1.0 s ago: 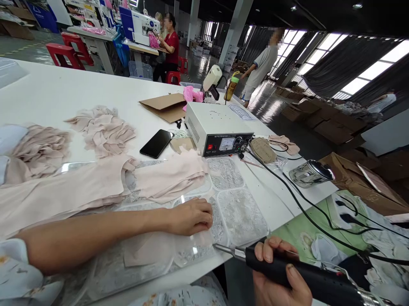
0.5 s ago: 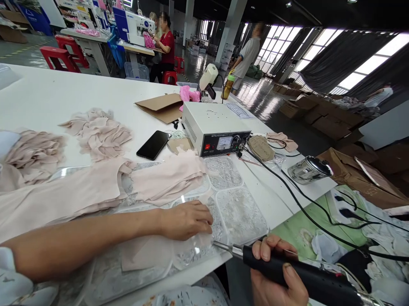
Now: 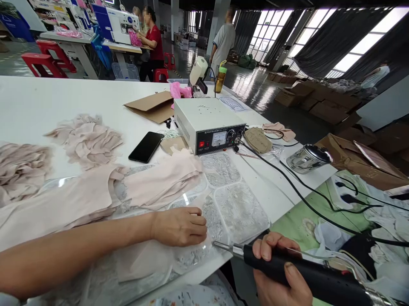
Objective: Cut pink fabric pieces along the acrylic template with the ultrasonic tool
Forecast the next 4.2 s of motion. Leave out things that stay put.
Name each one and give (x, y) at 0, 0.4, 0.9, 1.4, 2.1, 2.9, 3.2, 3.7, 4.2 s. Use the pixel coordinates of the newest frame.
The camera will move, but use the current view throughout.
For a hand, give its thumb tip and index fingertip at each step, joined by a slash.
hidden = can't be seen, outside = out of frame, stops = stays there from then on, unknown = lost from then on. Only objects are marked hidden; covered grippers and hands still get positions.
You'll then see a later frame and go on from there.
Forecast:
black ultrasonic cutting tool: (300, 275) (288, 265) (282, 260) (282, 260) (285, 262) (288, 263) stops
right hand: (292, 263)/(280, 246) (291, 264)/(281, 249) (290, 259)/(279, 249) (288, 258)/(280, 249) (292, 255)/(283, 248) (293, 259)/(282, 245) (286, 257)/(278, 245) (286, 257)/(277, 247) (280, 255)/(273, 250)

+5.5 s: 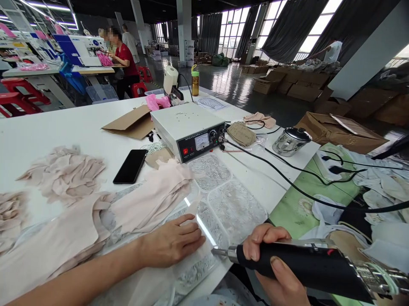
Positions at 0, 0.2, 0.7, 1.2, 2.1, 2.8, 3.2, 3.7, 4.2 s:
black ultrasonic cutting tool: (305, 266) (298, 260) (290, 252) (293, 259) (297, 261) (292, 260) (283, 250) (279, 244) (272, 239)
sheer pale pink fabric piece: (170, 272) (169, 271) (169, 270) (170, 271) (176, 264) (176, 266) (177, 265) stops
left hand: (197, 243)/(206, 242) (197, 243)/(207, 242) (196, 243)/(206, 241) (197, 243)/(206, 240) (191, 239)/(201, 237) (189, 242)/(200, 240) stops
right hand: (279, 255)/(271, 245) (273, 248)/(267, 239) (263, 241)/(259, 236) (269, 251)/(263, 244) (269, 251)/(265, 245) (264, 250)/(260, 243) (253, 240)/(251, 233) (246, 235)/(245, 232) (244, 229)/(241, 225)

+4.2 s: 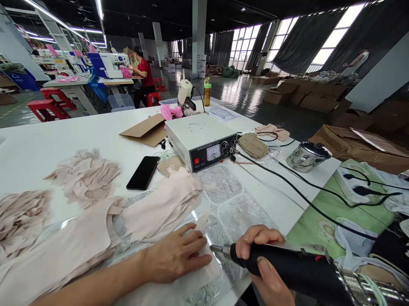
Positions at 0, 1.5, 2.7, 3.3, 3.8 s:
black ultrasonic cutting tool: (297, 269) (320, 295) (298, 260) (289, 252) (304, 272)
sheer pale pink fabric piece: (187, 280) (191, 294) (197, 281) (196, 276) (195, 279)
left hand: (200, 259)/(210, 258) (193, 272)/(209, 266) (194, 265)/(207, 256) (195, 261)/(203, 256) (195, 263)/(203, 257)
right hand: (264, 253)/(260, 247) (283, 276)/(278, 267) (268, 245)/(264, 235) (260, 237)/(257, 229) (276, 264)/(267, 253)

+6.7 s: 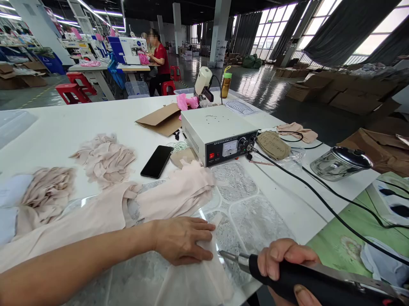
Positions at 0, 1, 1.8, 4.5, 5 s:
black ultrasonic cutting tool: (310, 283) (301, 267) (308, 261) outside outside
right hand: (303, 278)/(293, 261) (283, 258)/(276, 249) (278, 244)/(273, 236) unknown

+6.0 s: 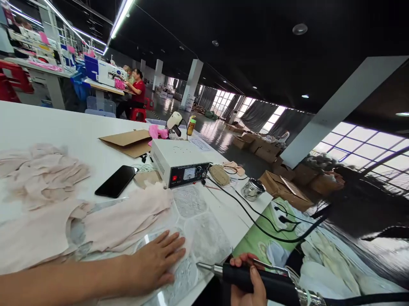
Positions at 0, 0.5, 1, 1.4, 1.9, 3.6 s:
black ultrasonic cutting tool: (261, 282) (267, 287) (271, 285) (259, 283) (267, 266) (277, 254)
sheer pale pink fabric piece: (144, 285) (148, 274) (160, 267) (151, 285) (144, 286) hidden
left hand: (167, 279)/(186, 254) (190, 267)/(191, 254) (189, 244)/(202, 233) (176, 263)/(194, 248) (181, 263)/(196, 254) unknown
right hand: (253, 267)/(250, 259) (259, 268)/(256, 261) (263, 270)/(260, 261) (249, 264)/(248, 257) (261, 252)/(262, 248) unknown

